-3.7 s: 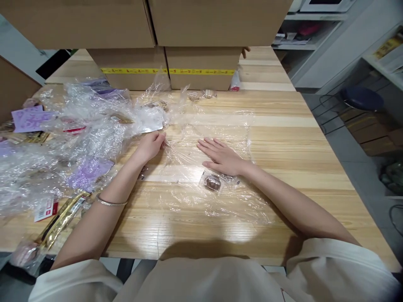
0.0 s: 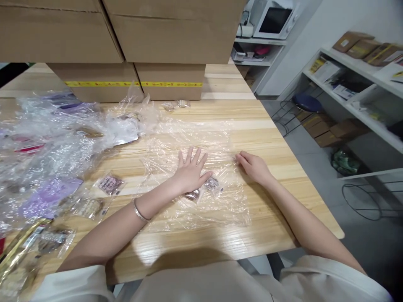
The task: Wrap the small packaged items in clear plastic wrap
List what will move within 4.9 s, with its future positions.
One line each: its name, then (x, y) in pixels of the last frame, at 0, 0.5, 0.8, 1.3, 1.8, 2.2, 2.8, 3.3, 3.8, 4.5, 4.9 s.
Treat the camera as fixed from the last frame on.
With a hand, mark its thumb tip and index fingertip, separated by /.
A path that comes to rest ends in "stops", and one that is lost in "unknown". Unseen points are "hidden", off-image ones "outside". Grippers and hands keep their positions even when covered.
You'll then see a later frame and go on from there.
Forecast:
clear plastic wrap sheet: (195, 174) (195, 175) (195, 175) (194, 174) (196, 174) (196, 175) (195, 174) (195, 174) (195, 174) (194, 167) (194, 159)
brown snack packet: (192, 195) (192, 195) (192, 195) (192, 195) (192, 195) (192, 195) (193, 193) (186, 186) (188, 173) stops
small gray-brown snack packet: (212, 184) (212, 184) (212, 184) (212, 184) (212, 184) (212, 184) (212, 184) (219, 183) (204, 173) stops
left hand: (214, 173)/(208, 154) (215, 173)/(207, 154) (215, 173)/(207, 154) (215, 173)/(208, 153) (214, 173)/(207, 154) (215, 173)/(207, 153) (203, 188)/(201, 173) (190, 194)/(194, 172) (192, 180)/(192, 163) (154, 210)/(171, 205) (158, 170)/(154, 171)
right hand: (236, 155)/(241, 164) (237, 154)/(231, 150) (236, 156)/(233, 155) (235, 142)/(233, 147) (234, 126)/(236, 136) (235, 126)/(238, 141) (226, 155)/(232, 155) (221, 191)/(215, 176) (201, 180)/(195, 170) (225, 213)/(207, 206) (226, 169)/(225, 165)

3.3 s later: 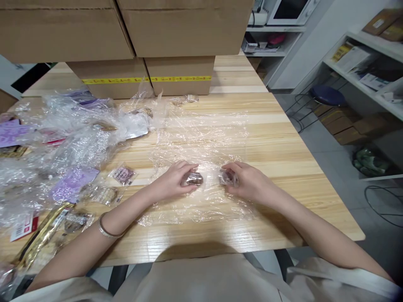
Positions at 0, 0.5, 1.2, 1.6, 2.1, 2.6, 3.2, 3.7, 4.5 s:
clear plastic wrap sheet: (201, 168) (201, 168) (202, 160) (202, 153) (204, 150) (204, 146) (203, 146) (204, 151) (204, 151)
brown snack packet: (194, 179) (196, 167) (196, 167) (196, 167) (196, 167) (196, 167) (196, 167) (200, 167) (197, 162)
small gray-brown snack packet: (227, 177) (211, 167) (214, 165) (214, 165) (214, 165) (214, 165) (214, 165) (219, 166) (216, 163)
left hand: (198, 186)/(201, 165) (200, 173)/(199, 157) (164, 200)/(179, 196) (167, 162)/(163, 163) (182, 152)/(188, 138) (188, 165)/(193, 152) (167, 165)/(173, 159) (162, 156)/(156, 168) (167, 169)/(177, 162)
right hand: (228, 185)/(222, 170) (209, 174)/(203, 164) (232, 206)/(215, 198) (234, 162)/(234, 159) (229, 146)/(229, 136) (222, 167)/(214, 151) (232, 171)/(219, 162) (241, 156)/(233, 157) (238, 166)/(225, 159)

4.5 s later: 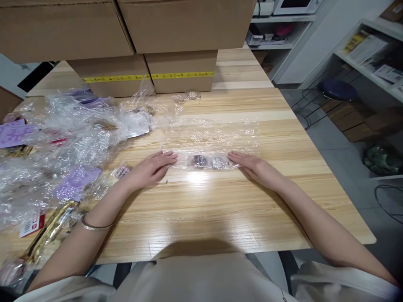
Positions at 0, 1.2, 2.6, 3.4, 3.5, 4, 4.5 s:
clear plastic wrap sheet: (207, 149) (207, 154) (208, 163) (225, 164) (226, 164) (220, 162) (226, 162)
left hand: (168, 168)/(179, 161) (166, 164)/(171, 160) (181, 181)/(178, 181) (219, 190)/(213, 162) (220, 187)/(215, 163) (219, 186)/(217, 165) (217, 185)/(217, 165)
right hand: (241, 165)/(227, 158) (247, 163)/(235, 159) (212, 178)/(205, 159) (237, 191)/(238, 189) (244, 186)/(248, 179) (235, 161)/(243, 139) (241, 159)/(250, 171)

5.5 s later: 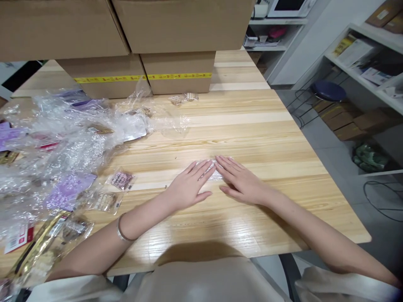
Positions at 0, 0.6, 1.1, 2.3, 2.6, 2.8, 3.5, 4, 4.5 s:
clear plastic wrap sheet: (214, 170) (242, 121) (220, 83) (219, 90) stops
pink printed snack packet: (120, 180) (120, 180) (120, 180) (120, 180) (120, 180) (120, 180) (145, 161) (161, 149) (187, 134)
beige snack packet: (103, 201) (103, 201) (103, 201) (103, 201) (103, 201) (110, 198) (112, 180) (114, 168) hidden
long gold foil packet: (44, 239) (44, 239) (44, 239) (49, 232) (50, 231) (55, 228) (73, 217) (91, 186) (126, 155)
dark snack packet: (74, 229) (74, 229) (74, 229) (62, 235) (59, 236) (87, 213) (90, 215) hidden hidden
heap of crumpled plastic wrap: (65, 145) (65, 145) (65, 145) (65, 145) (65, 145) (65, 145) (65, 145) (73, 145) (105, 123)
left hand: (211, 191)/(215, 168) (185, 148)/(188, 145) (191, 157)/(194, 153) (81, 212)/(37, 189) (82, 227)/(29, 218) (114, 206)/(91, 190) (37, 260)/outside (83, 216)/(53, 204) (140, 160)/(121, 147)
right hand: (220, 188)/(213, 164) (247, 119)/(250, 118) (216, 92)/(228, 79) (216, 149)/(215, 135) (218, 151)/(217, 137) (218, 151)/(217, 138) (111, 214)/(76, 194) (118, 174)/(112, 160) (149, 148)/(144, 133)

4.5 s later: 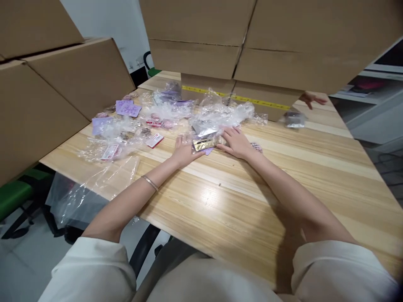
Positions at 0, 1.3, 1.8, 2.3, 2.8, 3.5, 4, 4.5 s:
clear plastic wrap sheet: hidden (245, 115) (269, 139) (245, 103) (275, 185) (280, 181) (268, 193) (268, 193)
pink printed snack packet: (256, 148) hidden hidden (226, 150) (226, 150) (224, 150) (223, 150) (264, 194)
long gold foil packet: (203, 144) (191, 130) (193, 137) stops
heap of crumpled plastic wrap: (201, 117) (195, 110) (199, 114) stops
left hand: (205, 153)/(193, 138) (215, 140)/(218, 136) (240, 137)/(241, 142) (234, 81)/(244, 67) (273, 162)/(292, 171) (242, 151)/(240, 152) (225, 154)/(216, 147) (271, 205)/(271, 192)
right hand: (217, 146)/(216, 133) (248, 119)/(243, 115) (298, 153)/(282, 153) (275, 191)/(262, 188) (345, 160)/(284, 162) (320, 192)/(328, 178) (269, 198)/(266, 177) (288, 190)/(276, 173)

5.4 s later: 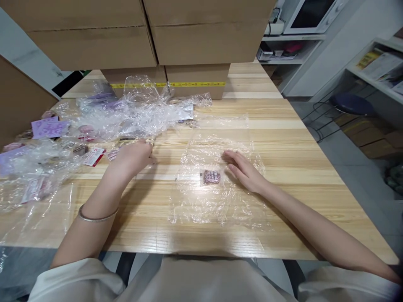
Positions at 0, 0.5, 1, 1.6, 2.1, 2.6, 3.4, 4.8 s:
clear plastic wrap sheet: (217, 174) (217, 174) (217, 174) (217, 174) (218, 162) (219, 159) stops
pink printed snack packet: (212, 177) (217, 176) (212, 176) (212, 176) (212, 176) (212, 176) (212, 163) (208, 162)
beige snack packet: (151, 156) (232, 184) (240, 183) (233, 180) (233, 180) (233, 174) (233, 165) (230, 162)
left hand: (151, 160)/(148, 160) (224, 180)/(228, 173) (172, 193)/(189, 178) (189, 194)/(199, 188) (188, 167)/(187, 173) (205, 187)/(215, 171) (189, 159)/(186, 161) (196, 176)/(200, 162)
right hand: (229, 166)/(223, 152) (233, 175)/(230, 172) (239, 193)/(231, 177) (231, 207)/(222, 179) (250, 173)/(248, 174) (232, 190)/(226, 164) (250, 164)/(247, 168) (246, 173)/(241, 156)

